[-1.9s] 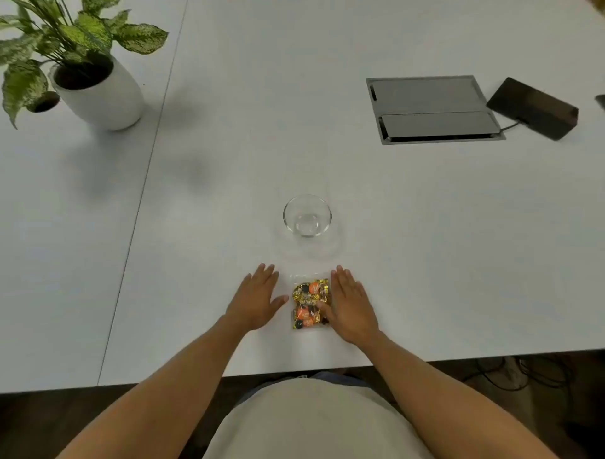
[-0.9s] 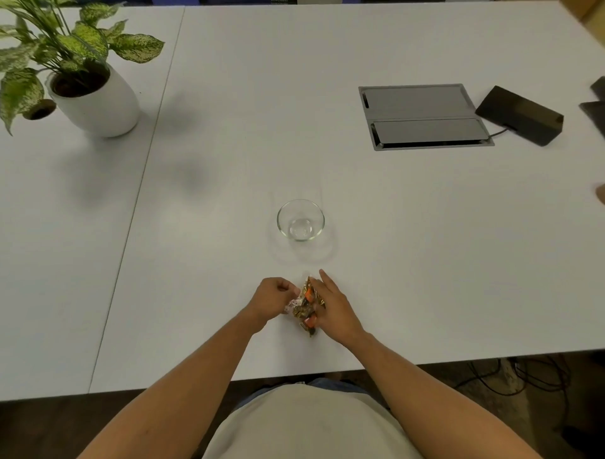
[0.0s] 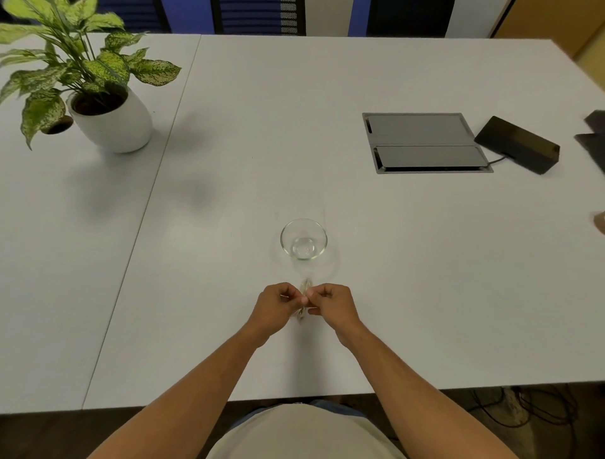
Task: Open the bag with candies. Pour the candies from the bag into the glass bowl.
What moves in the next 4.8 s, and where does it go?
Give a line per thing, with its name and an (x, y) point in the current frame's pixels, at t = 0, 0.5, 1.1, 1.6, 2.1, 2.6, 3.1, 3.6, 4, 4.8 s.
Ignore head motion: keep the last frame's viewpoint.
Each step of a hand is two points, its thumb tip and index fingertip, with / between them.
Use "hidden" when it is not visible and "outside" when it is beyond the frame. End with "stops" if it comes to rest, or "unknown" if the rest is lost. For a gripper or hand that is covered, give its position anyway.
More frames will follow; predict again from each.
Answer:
clear plastic zip bag: (304, 302) (304, 303) (299, 291) (321, 282) (340, 254) (324, 238) (313, 225) (314, 220) (316, 233) (317, 232)
colorful wrapped candies: (302, 311) (303, 311) (301, 290) (322, 279) (341, 259) (327, 240) (306, 238) stops
left hand: (307, 297)/(302, 304) (297, 291)/(298, 296) (284, 277)/(282, 283) (316, 269)/(310, 273) (290, 238)/(293, 239) (288, 247)/(279, 236) (288, 248)/(284, 238) (291, 247)/(283, 238) (287, 231)/(291, 237) (286, 246)/(286, 245)
right hand: (310, 293)/(305, 298) (312, 292)/(312, 303) (316, 293)/(319, 302) (343, 269)/(326, 279) (348, 255)/(342, 252) (330, 232)/(336, 227) (321, 224)/(316, 212) (329, 216)/(325, 206) (339, 230)/(339, 221) (337, 230)/(340, 219)

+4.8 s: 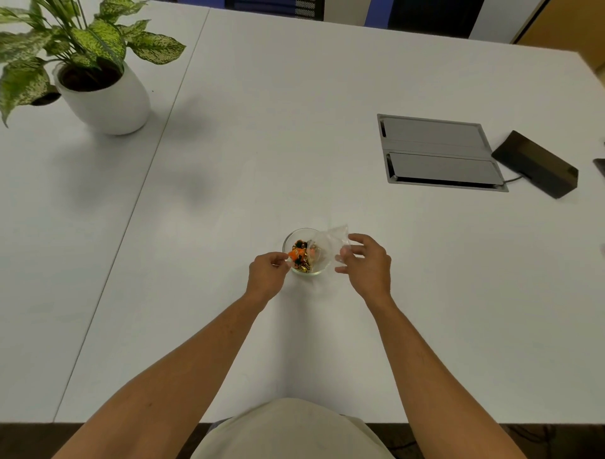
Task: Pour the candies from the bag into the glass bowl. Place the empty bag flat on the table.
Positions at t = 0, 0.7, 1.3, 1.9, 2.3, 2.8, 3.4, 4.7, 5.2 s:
clear plastic zip bag: (323, 249) (334, 262) (322, 299) (314, 309) (313, 319) (309, 319) stops
left hand: (288, 260)/(288, 257) (304, 258)/(301, 254) (301, 274)/(303, 261) (300, 277)/(293, 264) (296, 283)/(291, 269) (303, 283)/(297, 265) (308, 286)/(299, 272) (306, 285)/(297, 266) (295, 280)/(299, 259)
right hand: (346, 249)/(350, 237) (348, 276)/(357, 264) (339, 274)/(336, 273) (332, 280)/(331, 281) (333, 285)/(329, 288) (329, 286)/(323, 289) (314, 287)/(311, 286) (310, 288)/(310, 286) (320, 282)/(310, 285)

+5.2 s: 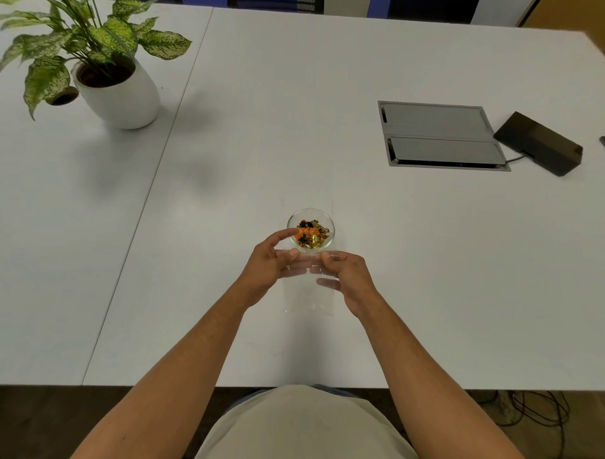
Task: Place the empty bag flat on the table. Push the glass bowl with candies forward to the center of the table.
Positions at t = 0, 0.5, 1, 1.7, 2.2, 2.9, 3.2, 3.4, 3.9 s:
clear plastic zip bag: (309, 282) (308, 288) (307, 297) (313, 291) (315, 285) hidden hidden hidden hidden
small glass bowl: (311, 231) (311, 231) (311, 231) (311, 231) (311, 226) (309, 145) (306, 119) (305, 111) (305, 103)
colorful wrapped candies: (312, 234) (312, 234) (312, 234) (312, 234) (311, 226) (309, 146) (307, 119) (305, 111) (306, 103)
left hand: (298, 249)/(301, 230) (292, 257)/(295, 236) (292, 270)/(279, 262) (278, 267)/(281, 258) (292, 224)/(290, 221) (292, 151)/(297, 144) (290, 123)/(294, 119) (289, 115)/(296, 108) (289, 104)/(278, 110)
right hand: (322, 252)/(313, 255) (329, 259)/(315, 261) (325, 277)/(322, 277) (333, 274)/(337, 268) (333, 227)/(327, 223) (327, 152)/(318, 144) (324, 121)/(317, 117) (321, 112)/(316, 111) (324, 102)/(321, 108)

